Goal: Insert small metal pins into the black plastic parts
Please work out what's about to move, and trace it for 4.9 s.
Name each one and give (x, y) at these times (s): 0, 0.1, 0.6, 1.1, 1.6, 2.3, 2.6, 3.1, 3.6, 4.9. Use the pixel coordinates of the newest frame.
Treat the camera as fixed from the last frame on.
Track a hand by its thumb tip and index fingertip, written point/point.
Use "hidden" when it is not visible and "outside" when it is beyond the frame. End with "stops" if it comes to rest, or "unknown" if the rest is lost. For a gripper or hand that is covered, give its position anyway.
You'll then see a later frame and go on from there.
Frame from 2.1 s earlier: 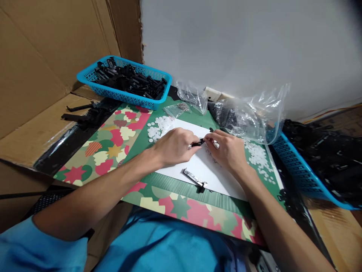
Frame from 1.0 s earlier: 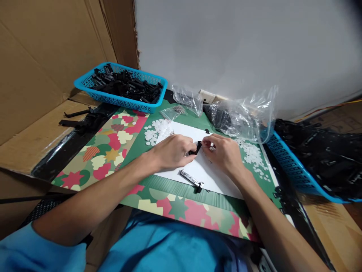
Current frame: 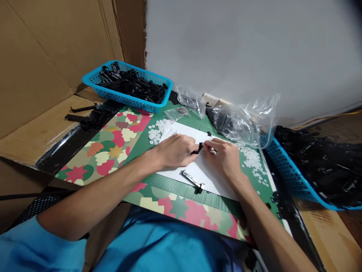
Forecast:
thin metal rod tool: (212, 150) (212, 150) (211, 147) (210, 145) (208, 142) (208, 144) hidden hidden hidden (211, 141)
left hand: (195, 153)/(191, 156) (195, 153)/(192, 156) (195, 153)/(197, 152) (194, 151)/(198, 151) (197, 153)/(199, 152) (198, 153)/(200, 151) (197, 152)/(200, 151) (197, 151)/(199, 151) (194, 150)/(200, 152) (192, 149)/(197, 151)
right hand: (207, 145)/(204, 149) (208, 145)/(205, 148) (219, 135)/(209, 138) (216, 132)/(211, 142) (206, 142)/(206, 145) (206, 142)/(205, 147) (206, 142)/(204, 147) (208, 140)/(208, 147) (225, 130)/(213, 142) (213, 132)/(209, 142)

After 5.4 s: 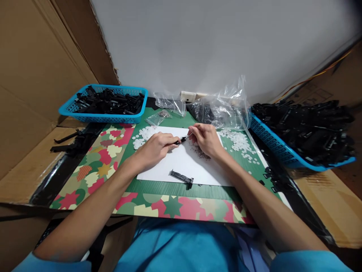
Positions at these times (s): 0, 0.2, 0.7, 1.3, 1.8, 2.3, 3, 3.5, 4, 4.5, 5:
black plastic part: (180, 141) (180, 140) (180, 140) (152, 113) (152, 113) (179, 126) (321, 79) (287, 101) hidden hidden hidden
left hand: (177, 144)/(179, 148) (176, 144)/(179, 147) (176, 144)/(179, 147) (154, 115)/(155, 112) (153, 116)/(155, 113) (174, 130)/(174, 125) (174, 149)/(174, 145) (174, 147)/(172, 150) (170, 137)/(174, 138) (144, 118)/(149, 120) (176, 154)/(174, 155)
right hand: (188, 125)/(190, 136) (188, 124)/(190, 136) (188, 125)/(189, 138) (177, 125)/(184, 139) (170, 143)/(167, 144) (185, 131)/(185, 124) (325, 86)/(326, 78) (291, 105)/(301, 99) (289, 81)/(291, 85) (175, 149)/(174, 148) (174, 147)/(172, 149)

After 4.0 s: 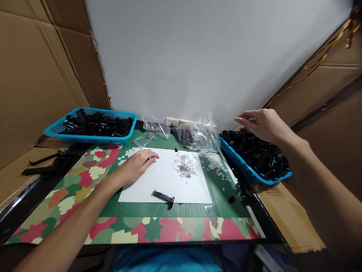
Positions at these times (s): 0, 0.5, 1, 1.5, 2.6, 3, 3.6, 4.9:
black plastic part: (163, 197) (163, 197) (163, 197) (168, 198) (166, 166) (170, 167) (171, 173) (170, 173)
left hand: (156, 158)/(160, 159) (133, 141)/(137, 142) (160, 174)/(158, 175) (173, 209)/(174, 203) (167, 161)/(166, 166) (173, 164)/(172, 166) (175, 170)/(172, 174) (174, 169)/(171, 174)
right hand: (238, 119)/(240, 121) (160, 170)/(158, 169) (159, 167)/(157, 170) (180, 158)/(181, 162) (185, 154)/(185, 160) (179, 158)/(180, 162) (177, 164)/(177, 168) (175, 166)/(174, 169)

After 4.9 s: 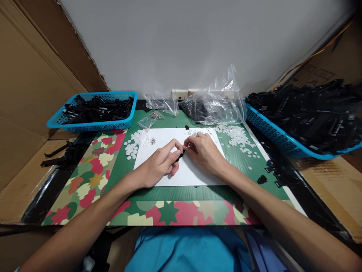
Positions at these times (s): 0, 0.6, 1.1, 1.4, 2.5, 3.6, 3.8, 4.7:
black plastic part: (180, 154) (183, 154) (183, 154) (183, 154) (178, 152) (168, 140) (169, 139) (174, 133)
left hand: (183, 151)/(181, 156) (184, 155)/(183, 161) (183, 155)/(182, 162) (182, 155)/(181, 162) (176, 146)/(173, 151) (169, 133)/(164, 140) (170, 134)/(168, 139) (173, 138)/(178, 145)
right hand: (186, 146)/(186, 149) (196, 131)/(191, 140) (190, 132)/(190, 144) (189, 135)/(189, 146) (200, 126)/(196, 139) (191, 139)/(191, 140) (192, 136)/(195, 138) (184, 139)/(183, 140)

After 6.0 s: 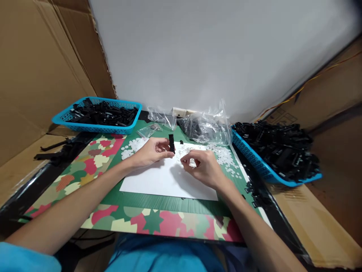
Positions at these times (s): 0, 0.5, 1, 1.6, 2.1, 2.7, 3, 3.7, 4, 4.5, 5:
black plastic part: (171, 144) (173, 146) (178, 150) (179, 151) (180, 152) (179, 152) (180, 152) (181, 156) (181, 158) (179, 152) (176, 164)
left hand: (177, 155)/(176, 149) (178, 157)/(176, 158) (179, 161)/(177, 163) (178, 163)/(175, 166) (181, 165)/(175, 170) (181, 164)/(173, 172) (179, 164)/(171, 171) (180, 169)/(172, 173) (178, 168)/(170, 176) (180, 163)/(170, 171) (175, 161)/(170, 174)
right hand: (186, 163)/(182, 164) (183, 157)/(180, 158) (183, 161)/(180, 158) (182, 163)/(180, 162) (183, 166)/(181, 164) (181, 165)/(181, 165) (183, 166)/(183, 166) (185, 169)/(186, 174) (184, 171)/(187, 176) (185, 166)/(181, 158) (183, 165)/(179, 164)

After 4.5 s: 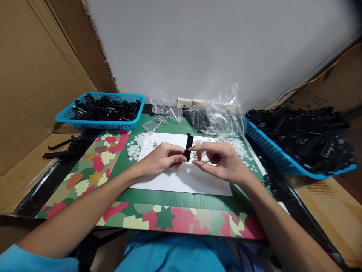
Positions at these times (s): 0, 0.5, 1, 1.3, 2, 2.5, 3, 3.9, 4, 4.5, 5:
black plastic part: (188, 147) (185, 159) (188, 164) (186, 164) (188, 166) (187, 167) (182, 165) (188, 144) (195, 142) hidden hidden
left hand: (190, 158)/(179, 167) (185, 156)/(179, 170) (187, 169)/(188, 161) (185, 170)/(188, 166) (184, 169)/(182, 169) (184, 168)/(183, 170) (182, 165)/(185, 169) (183, 146)/(182, 143) (182, 144)/(181, 133) (177, 141)/(182, 134) (172, 137)/(179, 133)
right hand: (196, 161)/(190, 152) (193, 160)/(188, 159) (198, 168)/(194, 170) (193, 164)/(192, 166) (186, 147)/(189, 160) (183, 152)/(189, 162) (185, 156)/(188, 165) (200, 144)/(196, 144) (206, 143)/(204, 143) (296, 95)/(306, 96) (304, 86)/(311, 93)

